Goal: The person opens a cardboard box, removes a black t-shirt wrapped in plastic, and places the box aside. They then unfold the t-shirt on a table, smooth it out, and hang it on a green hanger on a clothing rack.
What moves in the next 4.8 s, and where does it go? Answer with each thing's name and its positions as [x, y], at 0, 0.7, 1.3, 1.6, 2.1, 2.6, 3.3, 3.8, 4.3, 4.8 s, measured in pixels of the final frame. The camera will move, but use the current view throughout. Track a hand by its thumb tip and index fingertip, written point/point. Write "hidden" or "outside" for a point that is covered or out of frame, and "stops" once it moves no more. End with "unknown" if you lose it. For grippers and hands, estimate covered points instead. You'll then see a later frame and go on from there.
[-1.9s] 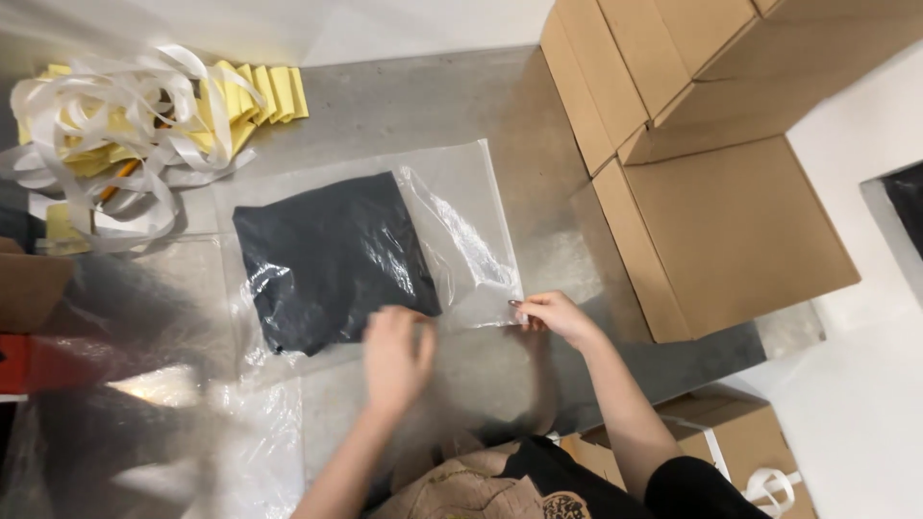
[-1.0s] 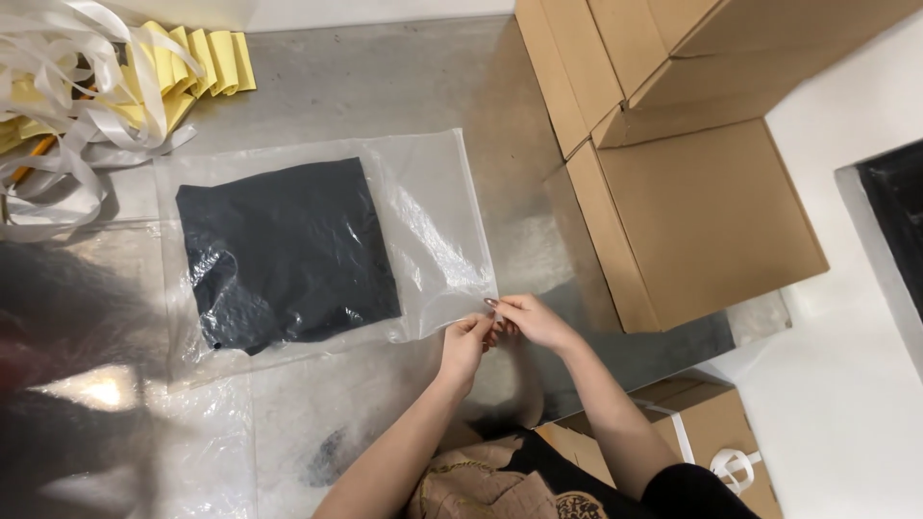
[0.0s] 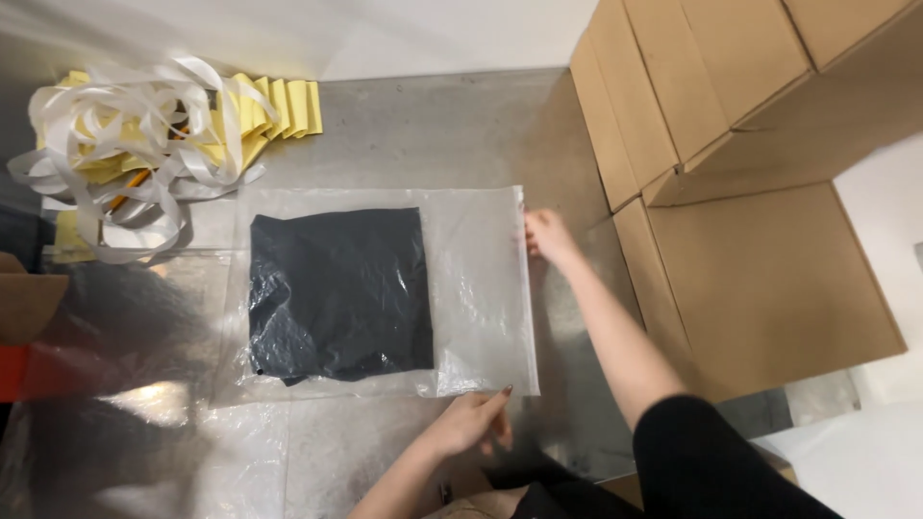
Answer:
clear plastic zip bag: [382, 293] [383, 293] [383, 291] [369, 292] [365, 301] [371, 293] [381, 288] [347, 304] [291, 325] [289, 355]
black printed t-shirt: [340, 294] [340, 294] [340, 294] [340, 294] [340, 294] [344, 301] [354, 298] [522, 285] [550, 243] [540, 248]
left hand: [512, 386]/[506, 441] [499, 350]/[492, 369] [487, 317]/[477, 336] [491, 290]/[472, 299] [475, 283]/[464, 297] [243, 302]/[224, 312] [247, 301]/[249, 309] [182, 337]/[189, 350] [127, 423]/[135, 422] [168, 444]/[171, 442]
right hand: [524, 211]/[522, 223] [506, 310]/[521, 285] [508, 300]/[513, 302] [475, 325]/[474, 314] [448, 280]/[442, 262] [366, 282]/[403, 264] [393, 291]/[403, 271] [553, 273]/[549, 250] [584, 214]/[601, 193] [449, 305]/[464, 274]

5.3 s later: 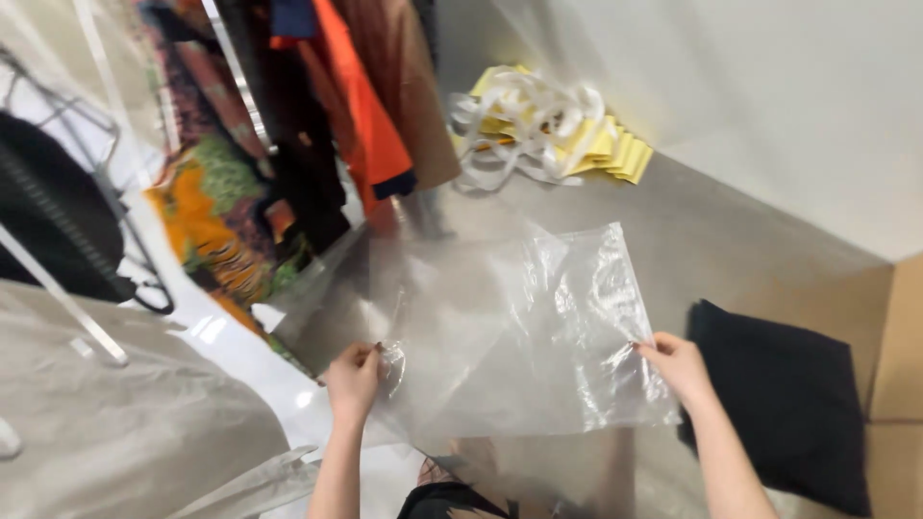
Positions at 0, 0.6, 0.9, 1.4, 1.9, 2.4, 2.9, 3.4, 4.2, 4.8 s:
clear plastic zip bag: [512, 334] [405, 310] [419, 296] [439, 257] stops
black printed t-shirt: [779, 401] [779, 401] [779, 401] [779, 401] [789, 397] [794, 398] [701, 394] [689, 400] [707, 413] [689, 362]
left hand: [381, 350]/[381, 353] [323, 406]/[284, 409] [434, 399]/[405, 361] [499, 352]/[497, 317] [511, 318]/[512, 289] [580, 339]/[572, 303] [590, 341]/[590, 319] [644, 351]/[628, 341] [638, 371]/[622, 356] [552, 359]/[529, 361]
right hand: [639, 352]/[641, 343] [490, 235]/[501, 206] [525, 312]/[554, 284] [659, 363]/[694, 341] [702, 407]/[750, 383] [758, 412]/[760, 388] [671, 427]/[669, 393] [653, 425]/[672, 392] [792, 425]/[791, 406] [867, 331]/[854, 320]

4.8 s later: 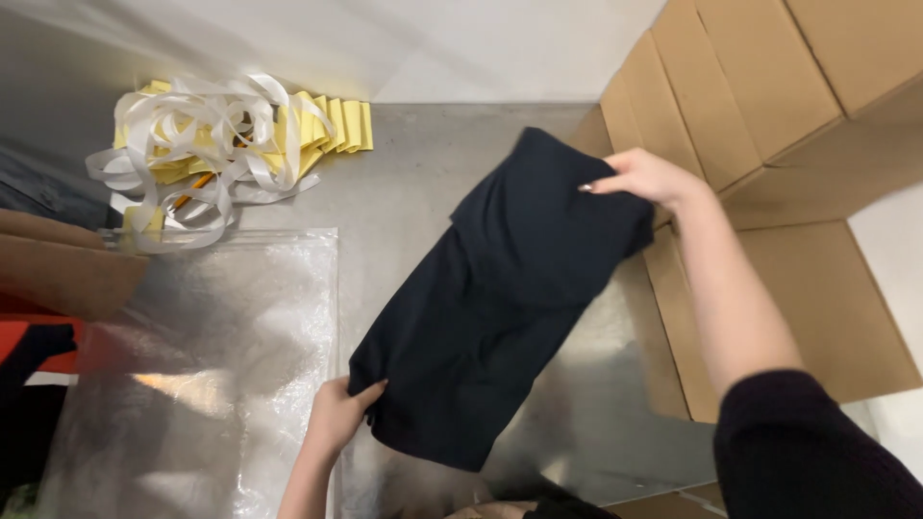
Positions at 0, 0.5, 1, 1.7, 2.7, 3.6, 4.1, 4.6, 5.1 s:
black printed t-shirt: [493, 300] [457, 305] [458, 303] [476, 278] [528, 303] [572, 327] [564, 310] [566, 295] [568, 284]
left hand: [385, 383]/[363, 405] [359, 364]/[320, 343] [418, 325]/[393, 292] [420, 325]/[395, 297] [449, 426]/[436, 442] [485, 388]/[478, 410] [418, 318]/[429, 324] [420, 319]/[428, 325] [446, 228]/[453, 250]
right hand: [590, 192]/[579, 185] [490, 271]/[482, 222] [508, 251]/[488, 236] [548, 176]/[576, 152] [603, 374]/[604, 390] [672, 394]/[671, 393] [576, 253]/[584, 239] [531, 238]/[565, 222] [497, 203]/[500, 197]

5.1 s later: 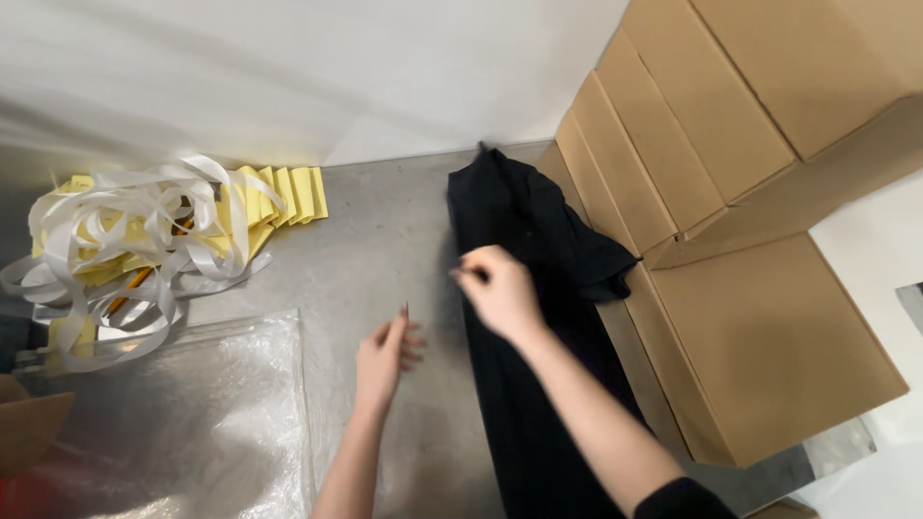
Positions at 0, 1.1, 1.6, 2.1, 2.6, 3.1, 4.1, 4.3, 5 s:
black printed t-shirt: [545, 346] [462, 346] [460, 339] [460, 337] [451, 345] [460, 373] [475, 460] [478, 466] [470, 439]
left hand: [408, 311]/[418, 329] [217, 252]/[206, 267] [220, 253]/[210, 267] [224, 254]/[215, 266] [216, 269]/[183, 254] [413, 467]/[386, 476] outside outside outside
right hand: [459, 275]/[462, 268] [547, 250]/[572, 245] [564, 198]/[573, 202] [571, 196]/[565, 202] [570, 164]/[571, 156] [605, 441]/[632, 424] [654, 503]/[665, 503] outside/[665, 511] outside

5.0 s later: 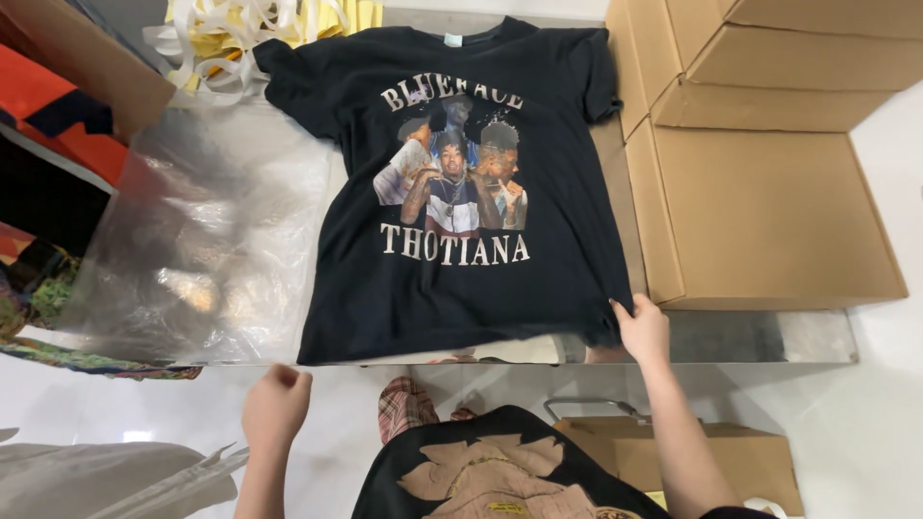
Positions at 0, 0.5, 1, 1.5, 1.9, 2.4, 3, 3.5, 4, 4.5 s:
black printed t-shirt: [454, 187] [459, 189] [457, 196] [457, 196] [459, 197] [457, 192] [457, 184] [449, 174] [455, 188] [454, 163]
left hand: [300, 379]/[302, 386] [331, 353]/[304, 325] [349, 363]/[333, 337] [348, 344]/[350, 313] [295, 335]/[301, 319] [287, 336]/[288, 335] [216, 338]/[222, 318] [214, 353]/[212, 349] [263, 391]/[258, 385] [325, 307]/[303, 338]
right hand: [613, 301]/[628, 317] [578, 343]/[582, 304] [587, 339]/[579, 320] [604, 324]/[596, 317] [648, 305]/[643, 312] [618, 335]/[621, 313] [722, 314]/[718, 310] [729, 288]/[730, 287] [694, 324]/[698, 329] [620, 252]/[620, 262]

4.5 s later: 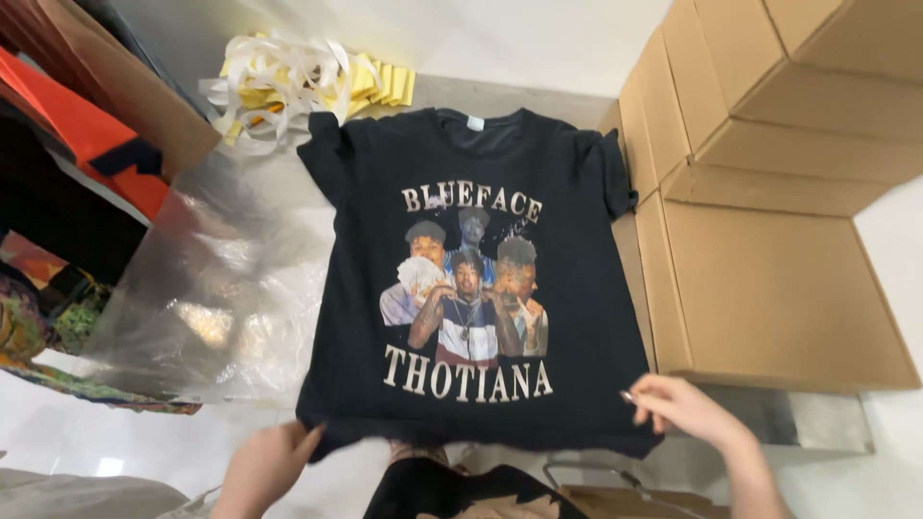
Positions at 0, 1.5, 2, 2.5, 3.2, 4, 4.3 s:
black printed t-shirt: [469, 285] [462, 242] [463, 248] [473, 246] [474, 231] stops
left hand: [323, 430]/[297, 459] [266, 151]/[262, 171] [278, 181]/[266, 195] [250, 181]/[248, 197] [370, 136]/[362, 129] [410, 143]/[401, 122] [410, 142]/[402, 121]
right hand: [631, 398]/[631, 406] [459, 210]/[478, 184] [458, 210]/[478, 184] [578, 164]/[594, 147] [547, 188]/[548, 185] [671, 164]/[674, 171] [651, 165]/[656, 170]

